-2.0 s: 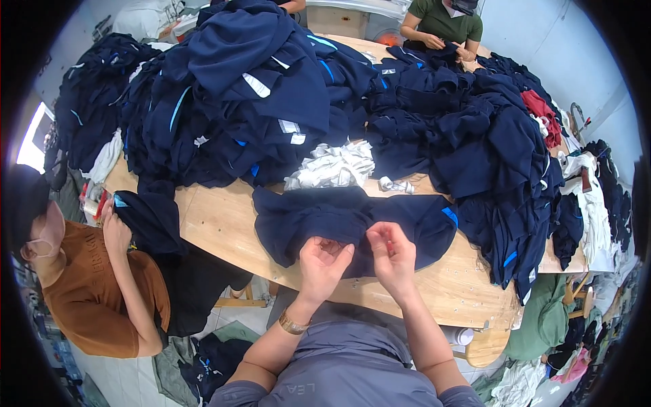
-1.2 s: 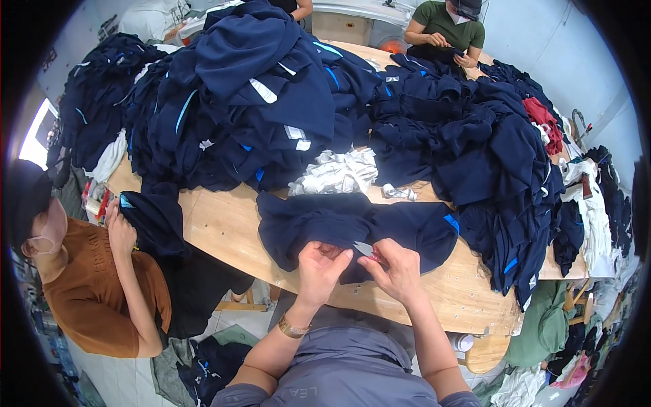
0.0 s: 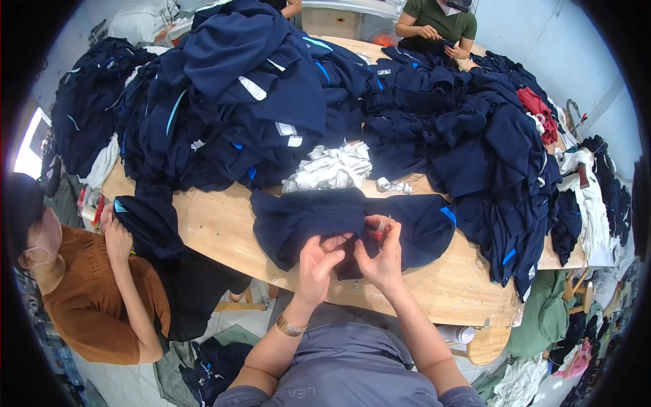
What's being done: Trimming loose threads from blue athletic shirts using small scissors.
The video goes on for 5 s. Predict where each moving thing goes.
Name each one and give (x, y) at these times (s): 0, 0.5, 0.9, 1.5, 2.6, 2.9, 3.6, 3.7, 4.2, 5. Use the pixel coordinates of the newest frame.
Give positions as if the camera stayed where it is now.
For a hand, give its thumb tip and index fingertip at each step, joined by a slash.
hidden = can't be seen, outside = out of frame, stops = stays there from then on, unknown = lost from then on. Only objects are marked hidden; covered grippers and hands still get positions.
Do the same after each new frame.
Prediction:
navy athletic garment with blue trim: (352, 221) (351, 226) (356, 229) (354, 234) (324, 234) (319, 230) (350, 228) (349, 228) (355, 219) (351, 217)
small red-handled thread snips: (382, 230) (392, 217) (395, 219) (421, 216) (377, 202) (372, 201) (383, 209) (378, 215) (380, 220) (391, 212)
left hand: (342, 253)/(341, 224) (331, 254)/(324, 241) (344, 250)/(344, 229) (300, 236)/(316, 223) (360, 238)/(365, 245) (348, 228)/(357, 234) (328, 239)/(337, 250) (334, 237)/(335, 246) (340, 229)/(351, 232) (332, 226)/(345, 228)
right hand: (354, 243)/(374, 225) (379, 242)/(388, 224) (387, 253)/(392, 236) (406, 234)/(414, 225) (367, 207)/(372, 200) (357, 215)/(365, 213) (359, 228)/(372, 229) (361, 227)/(373, 229) (359, 229)/(375, 227) (361, 225)/(380, 226)

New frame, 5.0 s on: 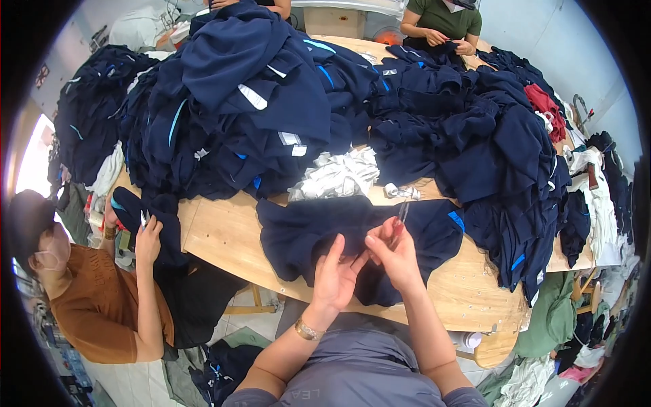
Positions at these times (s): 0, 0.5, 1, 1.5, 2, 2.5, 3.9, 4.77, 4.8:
small red-handled thread snips: (399, 223) (381, 234) (401, 228) (398, 254) (380, 299) (391, 252) (398, 253) (383, 249) (383, 249)
right hand: (368, 237)/(387, 237) (359, 243)/(378, 240) (367, 240)/(386, 241) (361, 259)/(384, 258) (362, 278)/(378, 288) (361, 249)/(380, 252) (370, 257)/(388, 255) (376, 256)/(393, 251) (376, 256)/(393, 251)

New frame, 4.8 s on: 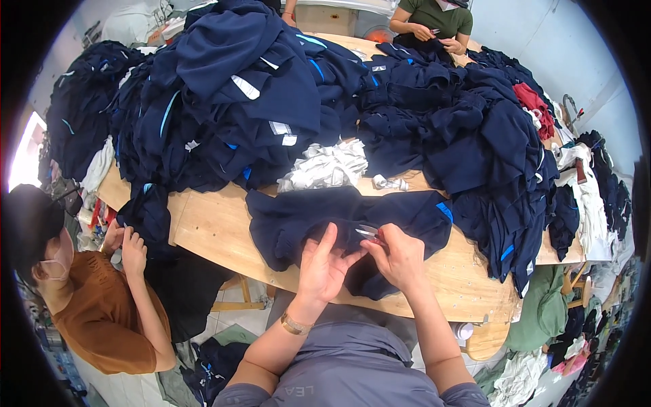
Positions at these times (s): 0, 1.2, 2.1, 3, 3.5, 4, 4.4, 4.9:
small red-handled thread snips: (372, 235) (376, 236) (380, 235) (396, 243) (379, 262) (375, 241) stops
right hand: (365, 242)/(382, 238) (369, 245)/(386, 239) (370, 243)/(387, 239) (371, 243)/(381, 243) (354, 263)/(361, 264) (366, 249)/(382, 244) stops

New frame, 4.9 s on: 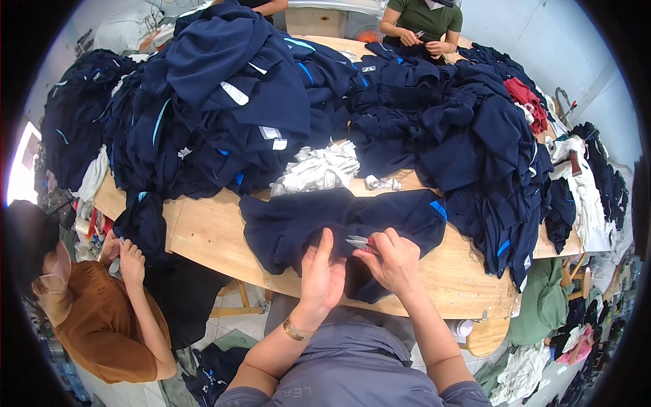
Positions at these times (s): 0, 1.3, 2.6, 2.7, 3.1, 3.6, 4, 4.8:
small red-handled thread snips: (364, 244) (362, 244) (359, 300) (375, 268) (357, 272) (361, 239) (357, 241) (360, 257)
left hand: (320, 231)/(334, 230) (332, 240)/(339, 235) (313, 225)/(330, 223) (316, 226)/(331, 224) (321, 229)/(326, 230) (311, 227)/(322, 226) (313, 229)/(326, 228) (318, 236)/(328, 243)
right hand: (356, 254)/(374, 244) (354, 255)/(376, 246) (346, 292)/(355, 290) (348, 266)/(362, 267) (336, 271)/(347, 272) (351, 250)/(370, 244) (349, 251)/(370, 246) (345, 252)/(351, 232)

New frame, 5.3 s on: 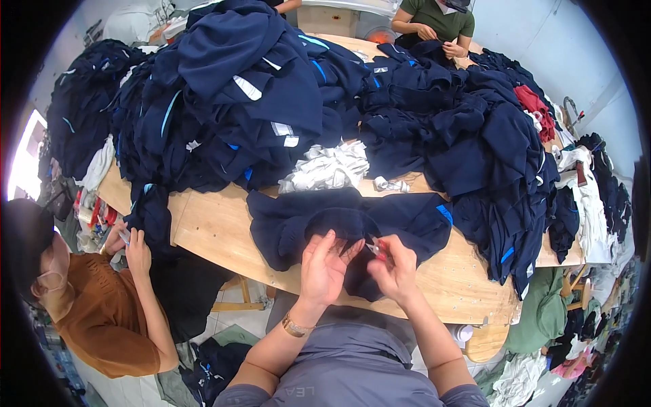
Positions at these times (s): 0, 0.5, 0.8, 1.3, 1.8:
small red-handled thread snips: (377, 251) (384, 241) (359, 265) (387, 240) (378, 295)
left hand: (330, 235)/(333, 242) (339, 249)/(340, 226) (339, 257)/(339, 245) (335, 233)/(335, 246) (327, 230)/(342, 230)
right hand: (361, 261)/(375, 251) (368, 245)/(381, 231) (359, 254)/(349, 237) (357, 246)/(355, 239) (354, 283)/(350, 272)

